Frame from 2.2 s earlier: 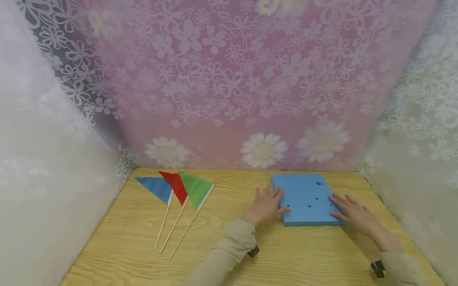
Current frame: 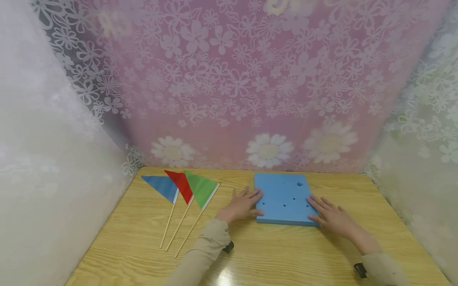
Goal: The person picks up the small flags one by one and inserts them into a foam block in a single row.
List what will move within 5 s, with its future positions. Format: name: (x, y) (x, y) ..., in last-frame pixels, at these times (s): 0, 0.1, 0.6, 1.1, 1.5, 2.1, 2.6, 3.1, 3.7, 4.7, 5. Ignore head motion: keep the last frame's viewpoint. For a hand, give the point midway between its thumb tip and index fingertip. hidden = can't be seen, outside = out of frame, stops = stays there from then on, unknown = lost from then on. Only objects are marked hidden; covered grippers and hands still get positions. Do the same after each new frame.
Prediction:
blue foam block: (285, 199) (283, 198) (274, 198) (266, 198) (259, 198) (254, 201) stops
green triangular flag: (203, 195) (203, 195) (203, 195) (203, 195) (203, 195) (203, 195) (203, 195) (203, 195) (203, 195) (201, 185) (206, 175)
right hand: (311, 207) (310, 208) (301, 208) (293, 207) (286, 207) (282, 211) stops

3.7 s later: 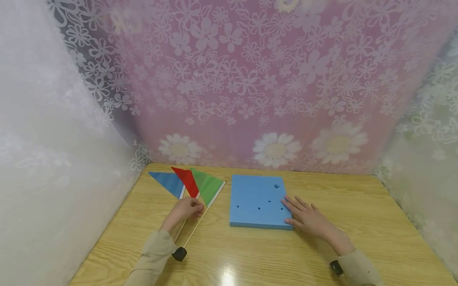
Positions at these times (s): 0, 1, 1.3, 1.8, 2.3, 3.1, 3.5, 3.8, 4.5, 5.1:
green triangular flag: (210, 192) (208, 183) (213, 172) (236, 155) (261, 146) (283, 153) (284, 160) stops
left hand: (208, 208) (211, 203) (219, 192) (244, 175) (272, 168) (291, 173) (291, 183) (291, 184) (291, 182) (263, 173)

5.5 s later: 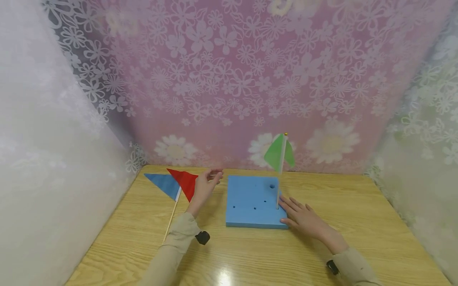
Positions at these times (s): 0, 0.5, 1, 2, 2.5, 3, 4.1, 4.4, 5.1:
red triangular flag: (188, 188) (188, 188) (188, 188) (190, 186) (192, 180) (200, 166) (239, 144) (247, 146) (252, 151)
left hand: (228, 171) (203, 181) (194, 200) (192, 207) (197, 199) (208, 183) (251, 169) (259, 170) (262, 175)

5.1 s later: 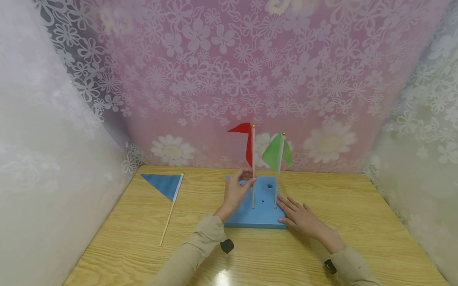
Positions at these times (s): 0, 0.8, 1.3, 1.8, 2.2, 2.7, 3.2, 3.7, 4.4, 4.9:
left hand: (260, 176) (261, 183) (261, 182) (261, 182) (261, 183) (260, 182) (230, 171) (190, 174) (176, 199) (178, 208)

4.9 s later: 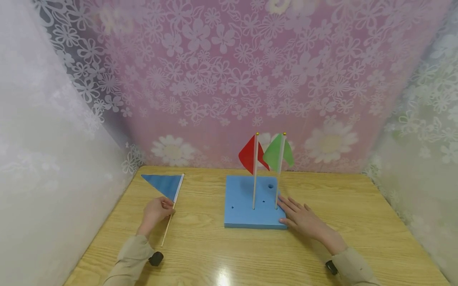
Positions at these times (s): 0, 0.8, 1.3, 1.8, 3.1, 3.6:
blue triangular flag: (170, 188) (176, 172) (184, 159) (204, 148) (228, 159) (227, 162)
left hand: (178, 208) (181, 194) (198, 179) (219, 170) (239, 181) (239, 183)

